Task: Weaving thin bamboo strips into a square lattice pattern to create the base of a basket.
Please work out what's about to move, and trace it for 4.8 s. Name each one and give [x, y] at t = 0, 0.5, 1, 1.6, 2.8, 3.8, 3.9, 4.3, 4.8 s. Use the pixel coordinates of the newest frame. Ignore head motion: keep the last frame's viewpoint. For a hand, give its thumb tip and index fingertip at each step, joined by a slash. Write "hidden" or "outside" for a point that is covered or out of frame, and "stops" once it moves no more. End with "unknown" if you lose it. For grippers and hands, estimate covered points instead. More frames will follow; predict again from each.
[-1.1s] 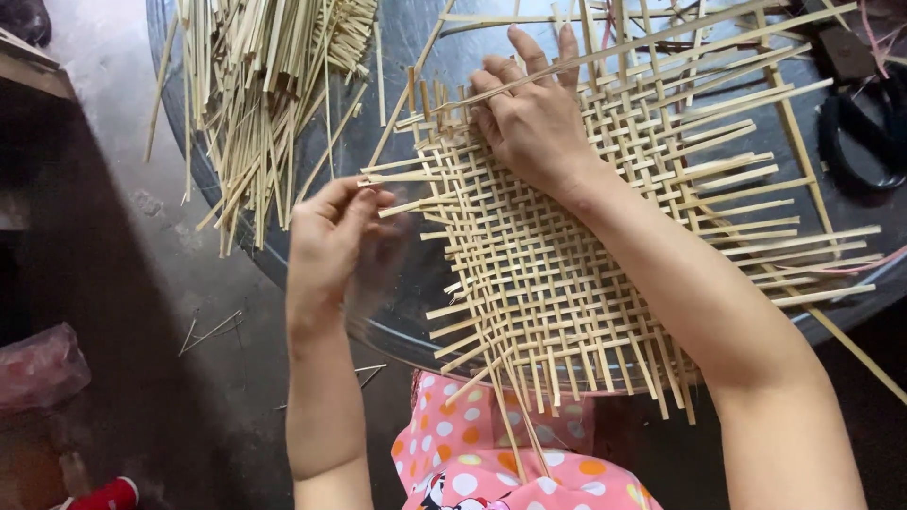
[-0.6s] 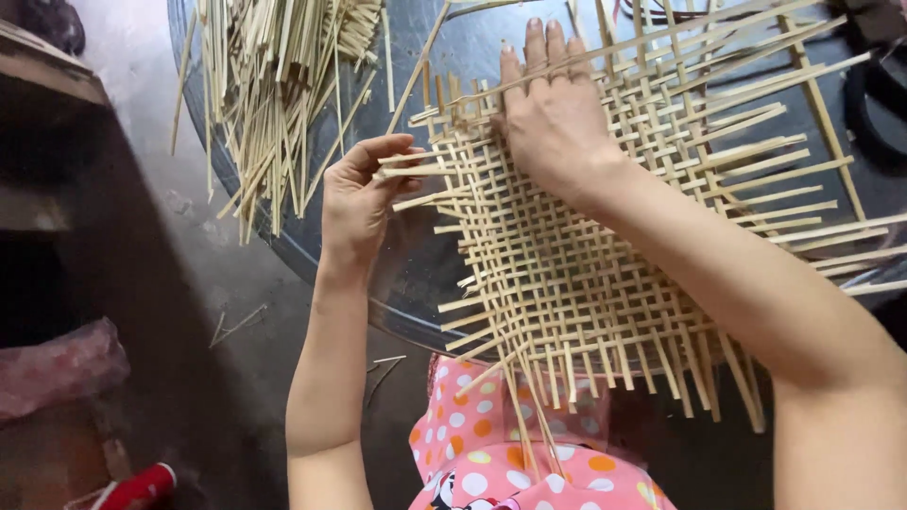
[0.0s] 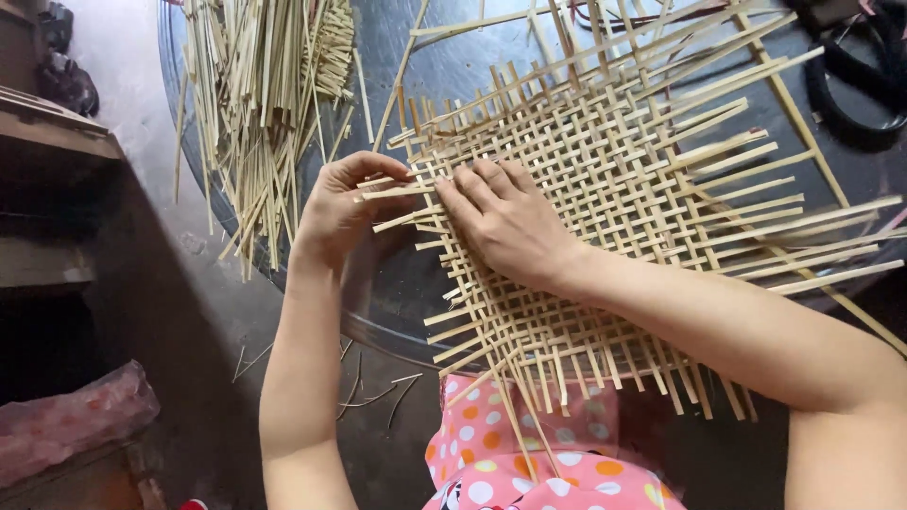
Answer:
woven bamboo lattice: [560, 220] [561, 212] [557, 210] [576, 222] [564, 222] [563, 225] [570, 225] [565, 226] [547, 237]
left hand: [408, 189]/[404, 171] [403, 191]/[401, 166] [416, 150]/[406, 131] [421, 144]/[426, 117] [427, 138]/[433, 121] [534, 246]/[478, 199] [536, 246]/[479, 199] [541, 244]/[480, 200] [518, 249]/[468, 199]
right hand: [464, 212]/[441, 184] [453, 238]/[405, 221] [459, 240]/[419, 240] [480, 221]/[479, 230] [466, 218]/[475, 202] [438, 108]/[443, 101] [451, 134]/[414, 107] [444, 108]/[468, 102] [443, 117]/[458, 114]

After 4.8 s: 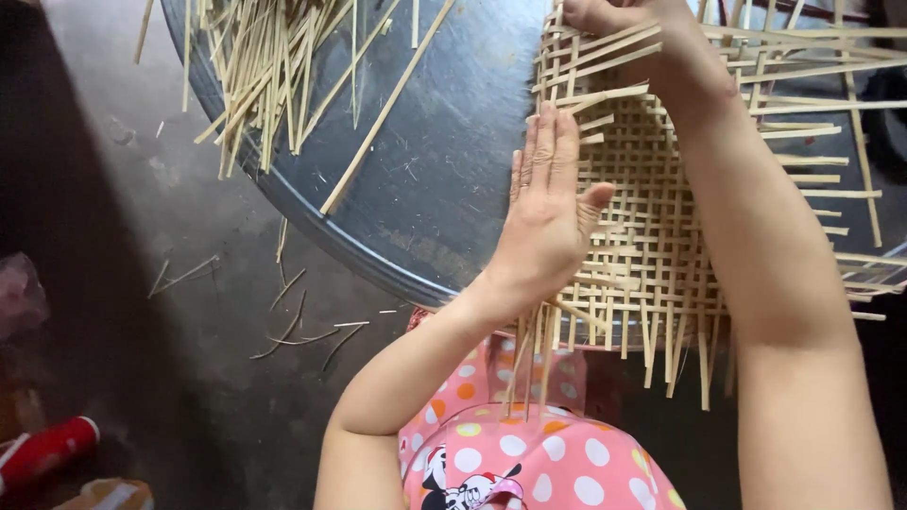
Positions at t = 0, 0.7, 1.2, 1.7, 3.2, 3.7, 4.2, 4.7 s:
woven bamboo lattice: [631, 184] [617, 187] [607, 189] [636, 174] [642, 198] [593, 189] [611, 201] [578, 201]
long bamboo strip: [864, 309] [864, 309] [864, 309] [864, 309] [864, 309] [864, 309] [797, 315] [790, 294]
left hand: [605, 186]/[567, 115] [616, 297]/[563, 211] [586, 292]/[536, 201] [530, 261]/[518, 189] unknown
right hand: [564, 12]/[579, 16] [570, 8]/[582, 23] [548, 8]/outside [650, 88]/[665, 21] [639, 217]/[639, 153] [812, 313]/[804, 252] [819, 371]/[884, 313] [820, 359]/[870, 331]

